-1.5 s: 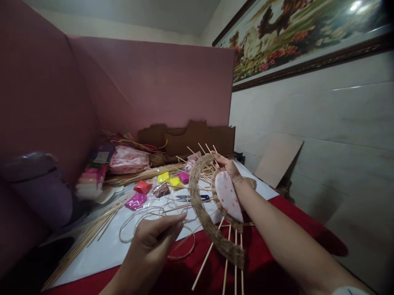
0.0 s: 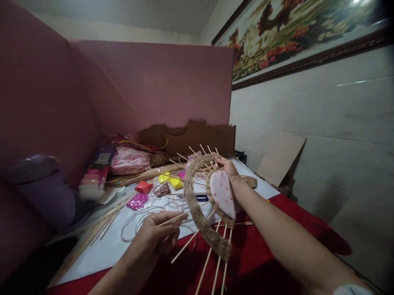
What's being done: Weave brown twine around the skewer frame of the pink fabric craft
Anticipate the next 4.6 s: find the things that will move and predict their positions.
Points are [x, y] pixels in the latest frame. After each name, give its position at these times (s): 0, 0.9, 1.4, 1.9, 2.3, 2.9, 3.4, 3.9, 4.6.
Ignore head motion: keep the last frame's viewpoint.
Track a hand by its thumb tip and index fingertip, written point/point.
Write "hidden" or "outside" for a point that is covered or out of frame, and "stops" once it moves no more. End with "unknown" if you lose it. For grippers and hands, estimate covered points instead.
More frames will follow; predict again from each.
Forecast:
woven skewer fan with pink dotted fabric: [213, 199] [209, 197] [208, 197] [208, 196] [212, 190] [214, 188] [213, 183] [213, 181] [210, 182]
left hand: [184, 221]/[189, 214] [176, 222]/[182, 220] [177, 226]/[183, 226] [180, 228]/[179, 240] [178, 230]/[187, 219] [189, 237]/[197, 216] [185, 228]/[197, 225] [183, 232]/[191, 216] [178, 231]/[184, 225]
right hand: [214, 157]/[212, 152] [216, 156]/[216, 152] [215, 157]/[215, 153] [216, 156]/[216, 153] [221, 154]/[222, 151] [223, 153]/[222, 152] [226, 154]/[226, 151] [228, 154]/[230, 151] [228, 153]/[230, 149]

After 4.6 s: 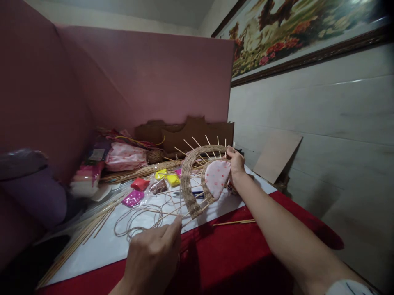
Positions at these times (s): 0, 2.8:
left hand: [175, 229]/[181, 222] [185, 224]/[192, 219]

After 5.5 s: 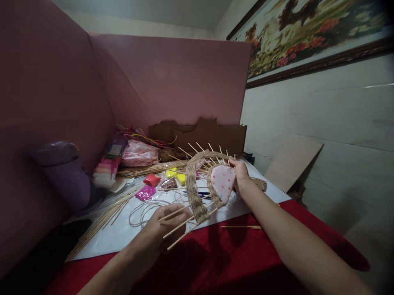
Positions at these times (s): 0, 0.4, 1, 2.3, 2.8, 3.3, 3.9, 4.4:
left hand: [192, 213]/[191, 217] [194, 218]/[184, 231] [181, 211]/[180, 214] [184, 216]/[188, 220] [185, 218]/[191, 221] [187, 230]/[188, 233] [184, 224]/[185, 227] [185, 212]/[189, 210]

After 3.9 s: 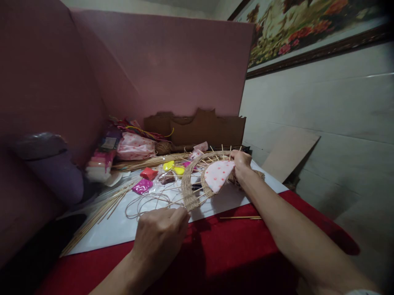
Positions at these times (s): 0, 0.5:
left hand: [181, 216]/[183, 220] [182, 205]/[186, 203]

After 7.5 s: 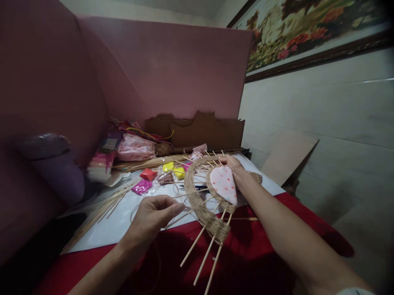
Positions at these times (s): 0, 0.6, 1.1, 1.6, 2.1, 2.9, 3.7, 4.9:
woven skewer fan with pink dotted fabric: [213, 190] [210, 190] [210, 186] [214, 194] [220, 196] [217, 199] [215, 205] [188, 174]
brown twine: [155, 213] [151, 203] [153, 204] [150, 204] [156, 207] [153, 199] [149, 194] hidden
left hand: [186, 203]/[180, 214] [186, 210]/[185, 217] [178, 210]/[186, 211] [178, 203]/[176, 206] [184, 207]/[184, 211] [186, 206]/[189, 205] [189, 202]/[188, 218] unknown
right hand: [217, 159]/[216, 155] [217, 155]/[217, 152] [222, 155]/[223, 150] [216, 156]/[216, 151] [214, 157]/[212, 152] [212, 159]/[211, 154] [209, 161]/[207, 156] [194, 171]/[185, 171]

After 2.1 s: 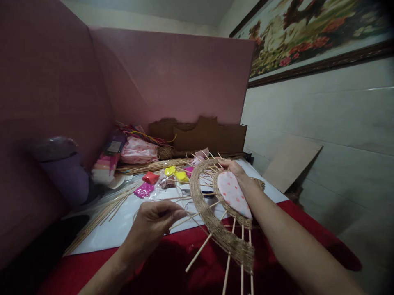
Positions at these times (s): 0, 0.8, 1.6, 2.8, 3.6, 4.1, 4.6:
woven skewer fan with pink dotted fabric: [222, 202] [219, 205] [216, 211] [190, 179] [194, 177] stops
brown twine: [159, 211] [156, 204] [152, 198] hidden [155, 204] [154, 207] [157, 204]
left hand: [186, 212]/[186, 216] [188, 211]/[191, 210] [192, 208]/[190, 224] unknown
right hand: [216, 162]/[215, 157] [214, 164]/[213, 159] [211, 166]/[210, 161] [197, 177]/[188, 176] [200, 176]/[194, 178] stops

